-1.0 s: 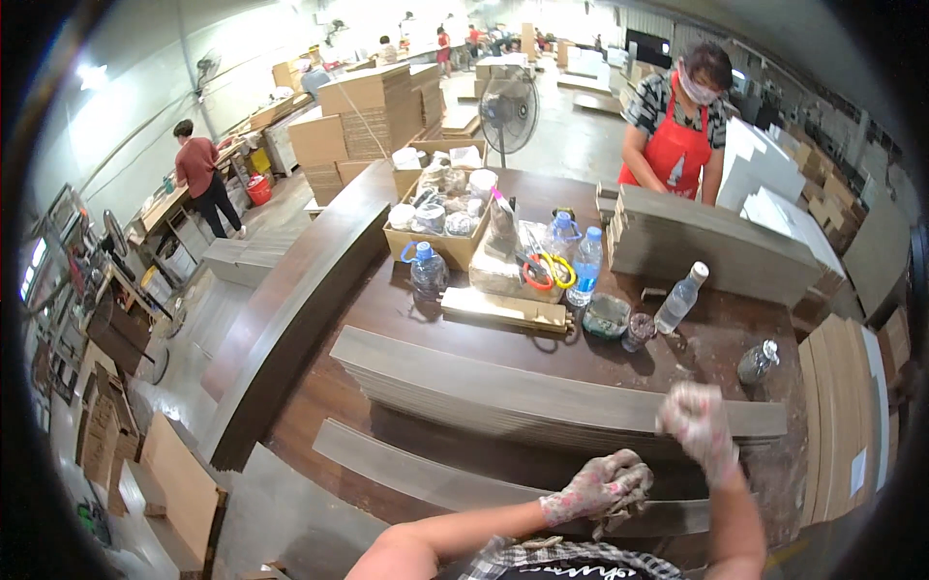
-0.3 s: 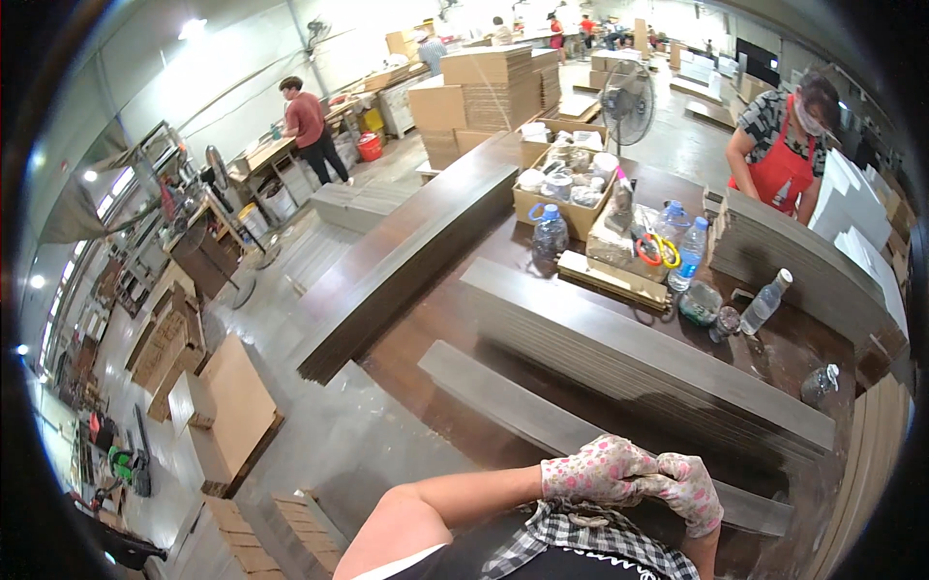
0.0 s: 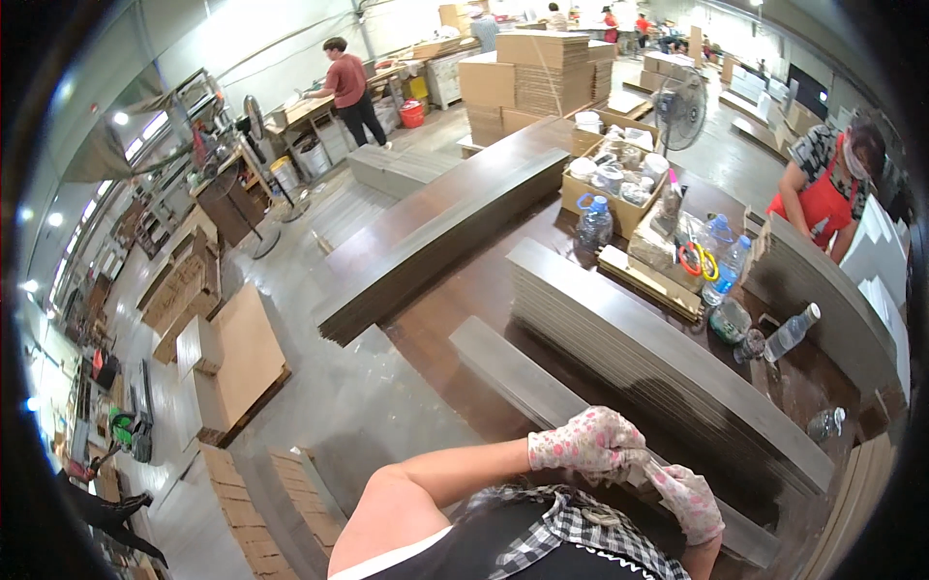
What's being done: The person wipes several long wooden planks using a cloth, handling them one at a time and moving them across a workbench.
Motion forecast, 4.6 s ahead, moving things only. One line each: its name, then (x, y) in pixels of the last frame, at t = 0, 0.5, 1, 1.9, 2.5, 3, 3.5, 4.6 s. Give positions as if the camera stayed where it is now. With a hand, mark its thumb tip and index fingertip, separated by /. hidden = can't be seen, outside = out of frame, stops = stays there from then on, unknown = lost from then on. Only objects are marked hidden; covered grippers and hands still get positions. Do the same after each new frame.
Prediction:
crumpled gray-brown cloth: (615, 468) (601, 466) (593, 463) (592, 448) (608, 422) (602, 453) (629, 450) (649, 415)
left hand: (644, 468)/(630, 464) (609, 471)/(613, 456) (610, 474)/(614, 457) (612, 452)/(627, 448) (644, 420)/(636, 427) (630, 467)/(643, 463) (654, 470)/(689, 435) (544, 543)/(582, 542)
right hand: (648, 488)/(646, 481) (658, 488)/(640, 471) (684, 480)/(657, 468) (688, 445)/(697, 437) (718, 484)/(696, 448) (655, 449)/(664, 460) (676, 465)/(673, 449) (540, 567)/(538, 562)

